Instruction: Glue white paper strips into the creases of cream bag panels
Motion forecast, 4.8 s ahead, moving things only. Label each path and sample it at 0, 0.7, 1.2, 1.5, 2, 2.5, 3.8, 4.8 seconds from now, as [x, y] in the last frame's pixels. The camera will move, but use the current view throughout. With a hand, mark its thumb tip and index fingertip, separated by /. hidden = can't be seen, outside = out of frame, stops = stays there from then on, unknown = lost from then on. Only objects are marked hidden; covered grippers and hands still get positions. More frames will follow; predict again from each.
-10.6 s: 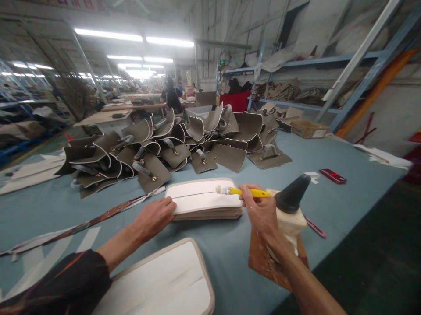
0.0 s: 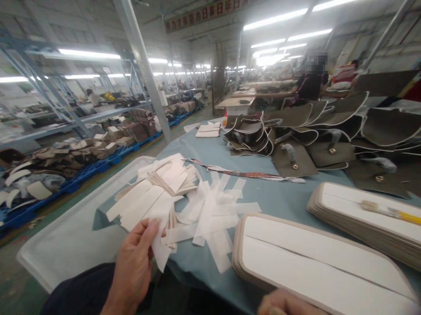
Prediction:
white paper strip: [159, 238] [235, 289] [312, 283] [303, 266] [297, 260] [297, 257] [304, 257] [323, 255]

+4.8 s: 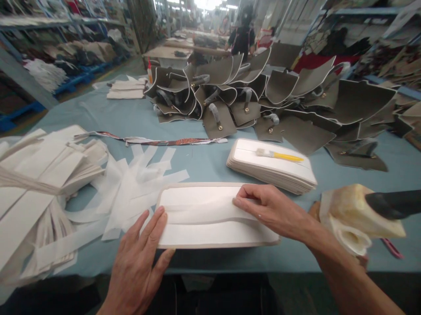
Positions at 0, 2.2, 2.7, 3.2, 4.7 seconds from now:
white paper strip: [216, 213] [196, 210] [196, 208] [206, 204] [206, 204]
right hand: [234, 200]/[243, 212] [260, 201]/[266, 207] [265, 204]/[270, 207] [214, 262]/[223, 214] [221, 251]/[232, 213]

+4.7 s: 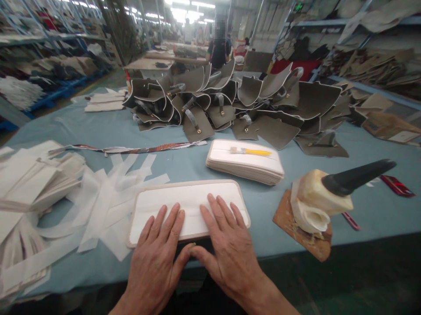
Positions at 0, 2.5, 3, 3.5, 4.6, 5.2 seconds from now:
yellow-handled glue brush: [251, 151] [251, 151] [247, 151] [245, 152] [233, 139] [276, 143]
left hand: [189, 244]/[183, 214] [195, 169]/[201, 161] [221, 161]/[229, 159] [220, 167]/[227, 161] [220, 168]/[227, 163] [218, 168]/[225, 159]
right hand: [190, 243]/[201, 208] [263, 149]/[260, 142] [257, 153]/[255, 152] [255, 156]/[255, 156] [232, 134]/[230, 141] [277, 139]/[273, 145]

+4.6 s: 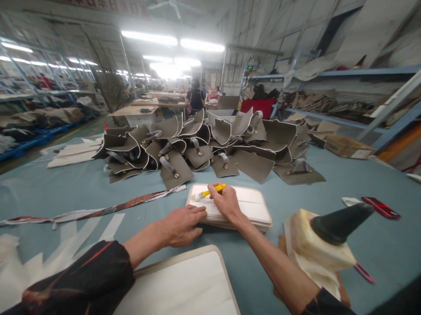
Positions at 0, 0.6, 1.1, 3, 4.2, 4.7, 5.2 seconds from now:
yellow-handled glue brush: [211, 191] [253, 191] [277, 195] [271, 195] [245, 201] stops
cream bag panel: [230, 202] [230, 202] [230, 202] [230, 202] [230, 175] [200, 214] [148, 286]
left hand: [200, 232]/[208, 220] [199, 228]/[207, 212] [199, 227]/[207, 211] [201, 218]/[208, 212] [192, 189]/[191, 193] [153, 231]/[153, 237] outside
right hand: [209, 185]/[208, 192] [256, 186]/[254, 191] [279, 189]/[276, 194] [276, 187]/[271, 195] [261, 193]/[253, 201] [272, 224]/[259, 235] [236, 307]/[236, 300]

